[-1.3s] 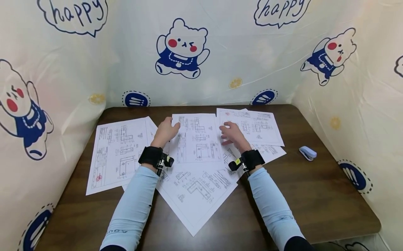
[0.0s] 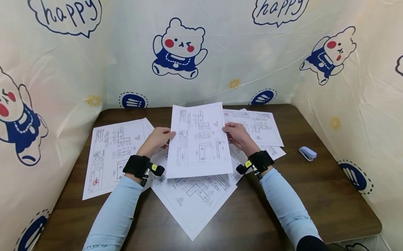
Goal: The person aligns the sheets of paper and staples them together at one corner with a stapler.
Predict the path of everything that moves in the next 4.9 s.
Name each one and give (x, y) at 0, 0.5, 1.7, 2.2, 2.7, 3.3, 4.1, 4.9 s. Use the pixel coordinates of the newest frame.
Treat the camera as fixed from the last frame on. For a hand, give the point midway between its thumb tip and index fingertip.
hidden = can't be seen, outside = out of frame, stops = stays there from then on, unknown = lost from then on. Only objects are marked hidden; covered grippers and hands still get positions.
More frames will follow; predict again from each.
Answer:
printed drawing sheet: (200, 140) (200, 154) (206, 199) (209, 203) stops
left hand: (169, 134) (168, 149) (169, 194) (168, 169) (123, 136) (92, 143) (88, 148) (88, 137)
right hand: (216, 127) (216, 134) (227, 174) (218, 158) (183, 135) (148, 138) (142, 139) (134, 145)

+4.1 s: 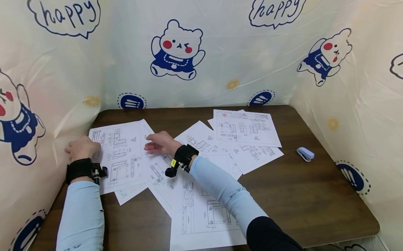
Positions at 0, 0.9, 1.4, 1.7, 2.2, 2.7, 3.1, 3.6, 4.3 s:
printed drawing sheet with red stamp: (119, 155) (117, 156) (138, 146) (166, 146) (199, 169) (212, 186) (215, 190) (214, 191) (215, 198)
left hand: (86, 147) (86, 137) unknown
right hand: (140, 139) (132, 145) (158, 130) (187, 129) (219, 153) (232, 172) (233, 177) (233, 178) (173, 135)

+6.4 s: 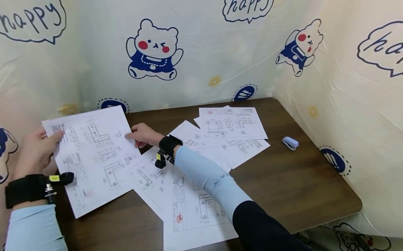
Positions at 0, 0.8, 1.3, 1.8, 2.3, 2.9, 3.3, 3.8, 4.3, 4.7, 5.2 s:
printed drawing sheet: (96, 159) (103, 111) (158, 138) (178, 171) (186, 192) (185, 194) (188, 199) stops
right hand: (121, 137) (133, 91) (184, 115) (206, 149) (215, 169) (217, 174) (220, 156) (249, 120) (255, 117) stops

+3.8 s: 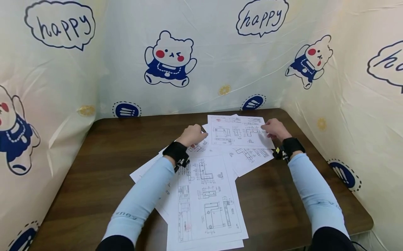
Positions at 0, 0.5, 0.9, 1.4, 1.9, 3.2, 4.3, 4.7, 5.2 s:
printed drawing sheet with red stamp: (239, 132) (240, 131) (239, 132) (243, 127) (243, 126) (208, 161) (204, 188) (203, 192) (203, 192)
left hand: (199, 136) (208, 136) (207, 135) (203, 135) (203, 133) (174, 131) (182, 151) (186, 136) (198, 128)
right hand: (257, 129) (264, 126) (263, 127) (265, 126) (265, 124) (232, 164) (233, 198) (228, 167) (241, 132)

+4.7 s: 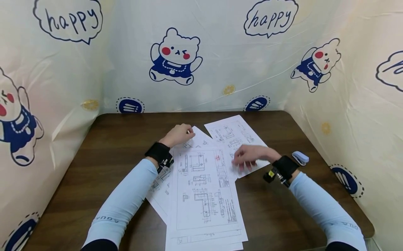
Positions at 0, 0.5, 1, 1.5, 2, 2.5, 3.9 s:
printed drawing sheet: (238, 140) (238, 140) (240, 143) (242, 144) (243, 143) (247, 120) (205, 175)
left hand: (189, 135) (201, 127) (202, 124) (203, 126) (203, 118) (202, 99) (171, 136)
right hand: (230, 167) (244, 133) (260, 145) (260, 148) (261, 144) (268, 122) (232, 197)

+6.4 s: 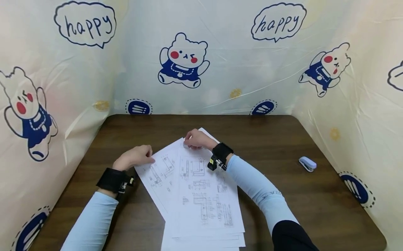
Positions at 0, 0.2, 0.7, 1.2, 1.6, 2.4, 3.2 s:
printed drawing sheet with red stamp: (162, 174) (161, 162) (161, 145) (160, 101) (174, 116) (191, 171) (191, 190)
left hand: (146, 159) (144, 144) (134, 125) (127, 88) (141, 102) (168, 156) (167, 171)
right hand: (178, 143) (179, 138) (180, 117) (186, 83) (197, 97) (215, 150) (216, 162)

